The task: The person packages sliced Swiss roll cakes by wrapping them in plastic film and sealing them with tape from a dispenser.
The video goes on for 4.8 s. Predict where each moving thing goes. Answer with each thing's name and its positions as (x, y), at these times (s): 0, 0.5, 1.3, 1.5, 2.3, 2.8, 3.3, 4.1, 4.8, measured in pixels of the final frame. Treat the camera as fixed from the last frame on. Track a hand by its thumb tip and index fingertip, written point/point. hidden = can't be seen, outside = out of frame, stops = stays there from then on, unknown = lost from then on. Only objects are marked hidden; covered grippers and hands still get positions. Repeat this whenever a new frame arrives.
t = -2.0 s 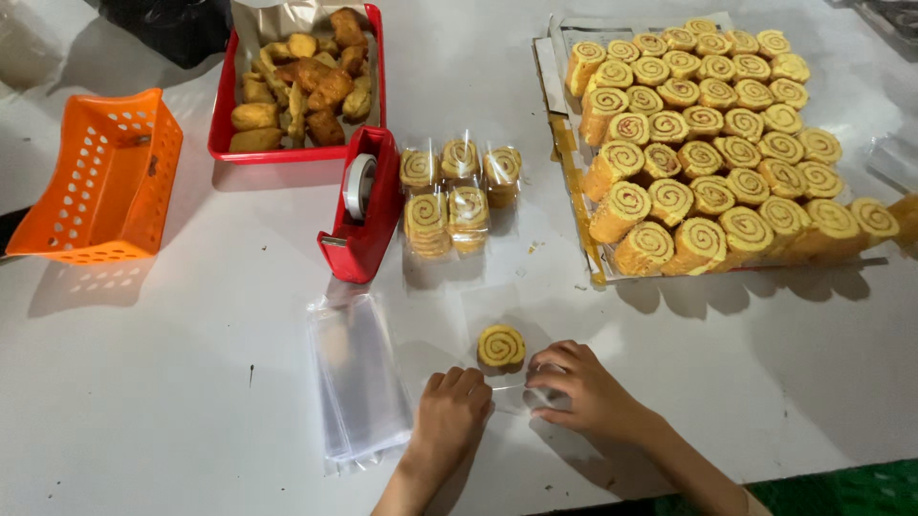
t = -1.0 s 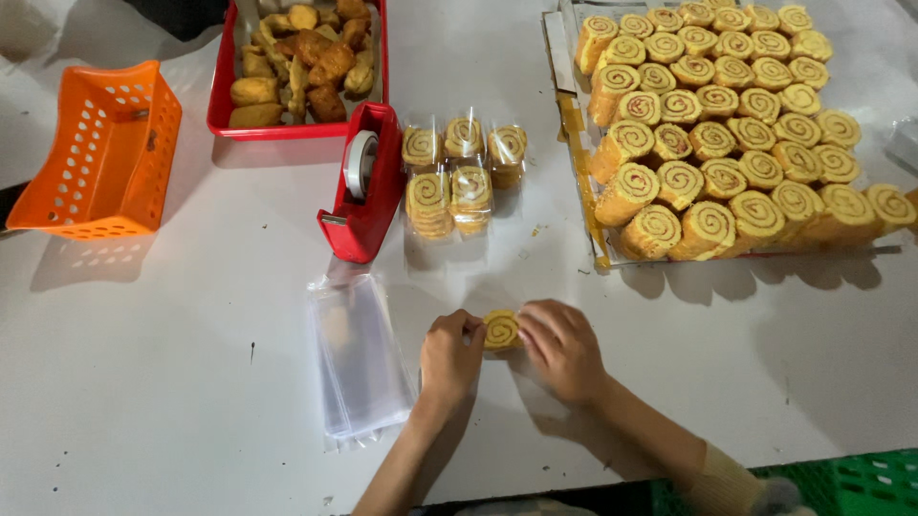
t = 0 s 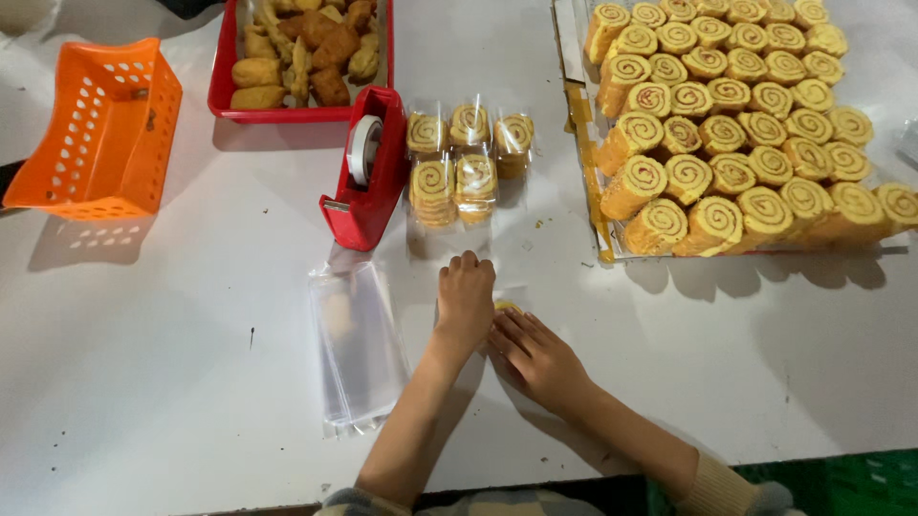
Swiss roll slice: (503, 311) (504, 312) (503, 319) (502, 320) (500, 322) (486, 319) (481, 326) (499, 312) hidden
clear plastic wrapper: (503, 301) (506, 312) (503, 317) (502, 319) (502, 319) (486, 318) (481, 326) (500, 310) hidden
left hand: (471, 292)/(482, 281) (492, 325)/(495, 331) (497, 346)/(503, 345) (494, 343)/(503, 334) (490, 346)/(500, 340) (486, 343)/(493, 339) (480, 352)/(490, 340) (482, 359)/(491, 357) (484, 356)/(490, 338)
right hand: (499, 354)/(485, 330) (503, 352)/(494, 338) (517, 340)/(510, 326) (518, 339)/(511, 331) (518, 337)/(520, 342) (478, 284)/(474, 283) (342, 193)/(349, 209) (335, 225)/(343, 236) (359, 254)/(372, 271)

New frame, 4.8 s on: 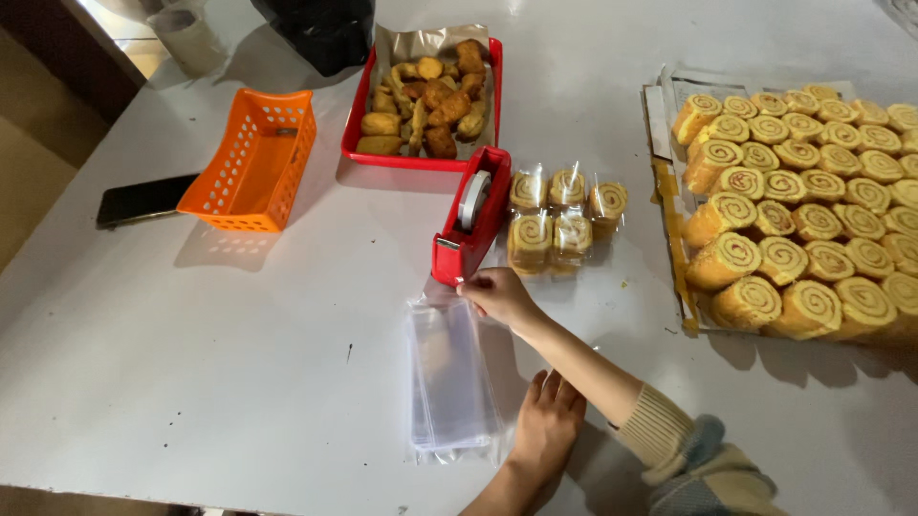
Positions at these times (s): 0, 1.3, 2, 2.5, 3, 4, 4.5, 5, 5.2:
Swiss roll slice: hidden (579, 368) (579, 366) (579, 369) (572, 375) (604, 296) (621, 254) (595, 266) (594, 269)
clear plastic wrapper: hidden (579, 366) (579, 365) (584, 365) (572, 375) (604, 296) (621, 254) (595, 266) (594, 269)
left hand: (569, 404)/(577, 387) (569, 391)/(581, 388) (572, 392)/(584, 389) (567, 397)/(585, 388) (562, 387)/(580, 381) (580, 402)/(562, 350) (574, 391)/(576, 366) (573, 393)/(579, 376) (569, 391)/(577, 377)
right hand: (464, 290)/(476, 307) (593, 392)/(594, 389) (587, 382)/(593, 379) (593, 366)/(600, 347) (581, 391)/(576, 373) (612, 311)/(619, 298) (639, 253)/(643, 255) (605, 259)/(616, 268) (609, 261)/(607, 259)

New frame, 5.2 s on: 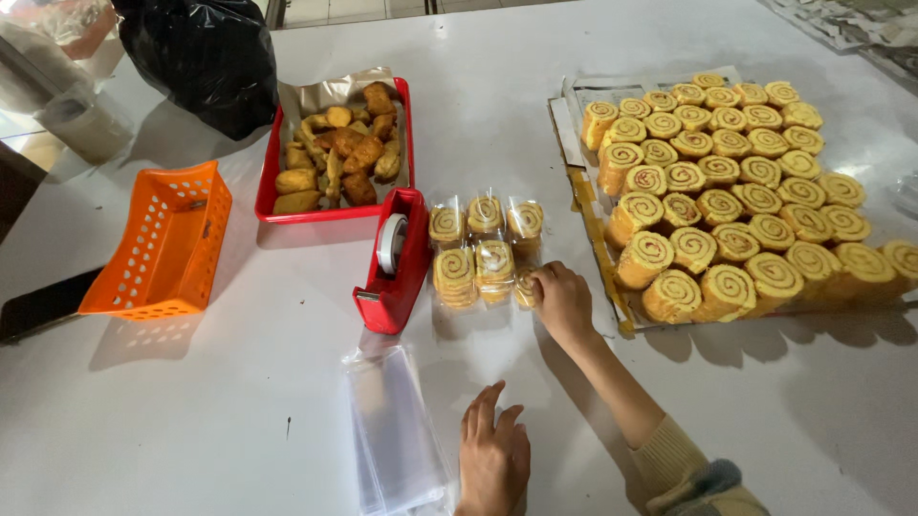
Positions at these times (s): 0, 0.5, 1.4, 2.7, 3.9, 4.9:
Swiss roll slice: (677, 292) (677, 292) (673, 287) (669, 293) (635, 312) (545, 380)
clear plastic wrapper: hidden hidden hidden (366, 402) (566, 383) (549, 406)
left hand: (512, 426)/(517, 409) (516, 425)/(522, 410) (476, 408)/(479, 397) (335, 410)/(346, 400) (547, 376)/(552, 352) (535, 443)/(538, 430)
right hand: (536, 280)/(535, 279) (559, 301)/(561, 280) (658, 306)/(679, 277) (658, 311)/(676, 283) (629, 331)/(650, 284) (548, 405)/(538, 360)

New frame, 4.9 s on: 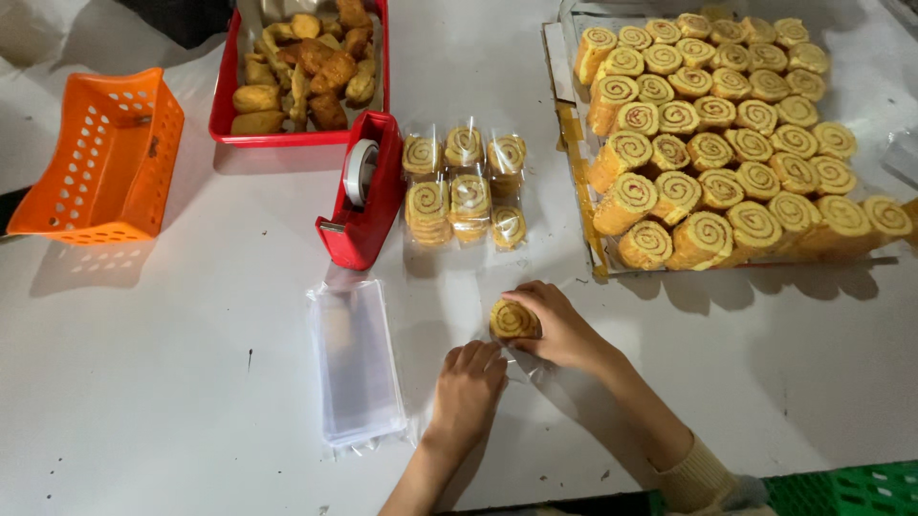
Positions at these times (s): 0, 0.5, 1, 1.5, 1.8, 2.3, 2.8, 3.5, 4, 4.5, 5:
Swiss roll slice: (512, 318) (512, 315) (512, 316) (513, 310) (515, 309) (525, 309) (517, 317) (494, 325) (483, 326) stops
clear plastic wrapper: (514, 344) (512, 320) (510, 314) (511, 295) (514, 292) (525, 308) (518, 320) (494, 323) (483, 325) stops
left hand: (497, 378)/(501, 366) (510, 335)/(502, 325) (496, 315)/(494, 310) (485, 285)/(491, 269) (479, 287)/(491, 275) (504, 320)/(504, 321) (501, 331)/(509, 327) (486, 353)/(502, 332) (490, 371)/(489, 345) (474, 352)/(487, 340) (472, 336)/(479, 332)
right hand: (513, 343)/(506, 299) (543, 327)/(537, 323) (525, 336)/(529, 309) (505, 359)/(504, 324) (505, 358)/(501, 320) (500, 361)/(504, 320) (522, 343)/(518, 329) (522, 329)/(514, 332) (503, 336)/(506, 338) (498, 333)/(500, 335) (492, 336)/(494, 336)

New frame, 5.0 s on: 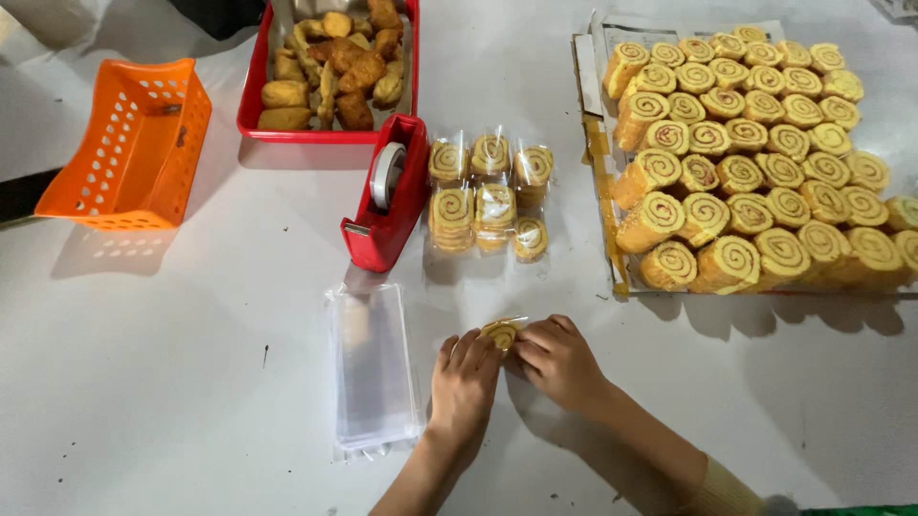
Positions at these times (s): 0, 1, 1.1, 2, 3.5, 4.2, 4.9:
left hand: (493, 349)/(500, 346) (489, 373)/(495, 367) (488, 372)/(496, 360) (484, 384)/(493, 378) (487, 369)/(498, 360) (487, 374)/(500, 358) (484, 378)/(498, 359)
right hand: (512, 351)/(514, 350) (367, 217)/(378, 238) (365, 217)/(366, 222) (361, 245)/(373, 260) (522, 352)/(520, 350) (514, 357)/(513, 354) (510, 347)/(517, 343)

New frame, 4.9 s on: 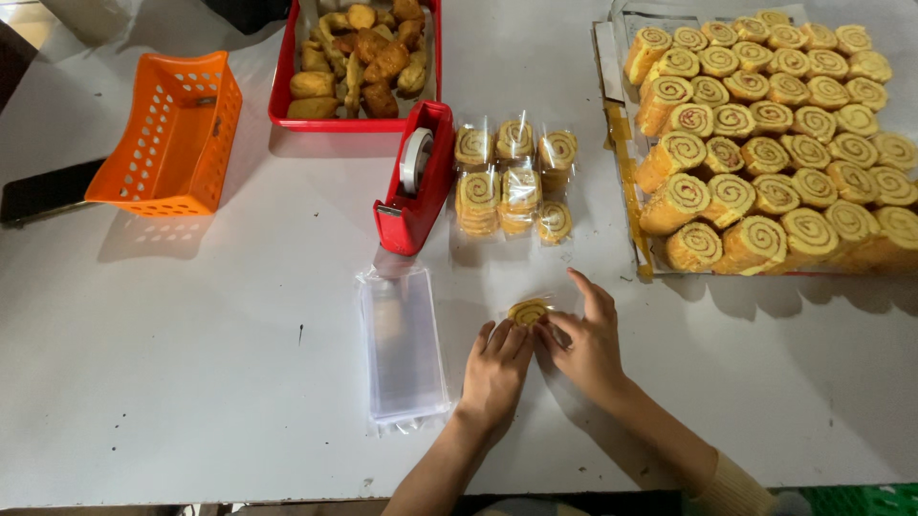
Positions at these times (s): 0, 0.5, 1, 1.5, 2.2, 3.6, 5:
Swiss roll slice: (528, 312) (529, 314) (529, 315) (529, 321) (535, 333) (556, 199) (552, 210)
clear plastic wrapper: (528, 311) (529, 312) (529, 314) (533, 323) (535, 333) (556, 199) (552, 210)
left hand: (515, 351)/(530, 332) (516, 353)/(533, 332) (523, 350)/(537, 326) (525, 332)/(521, 313) (526, 346)/(507, 309) (505, 336)/(514, 329) (403, 349)/(396, 329)
right hand: (541, 322)/(547, 317) (541, 312)/(542, 294) (553, 319)/(543, 292) (536, 342)/(535, 299) (545, 332)/(538, 331) (546, 247)/(545, 216) (538, 303)/(543, 308)

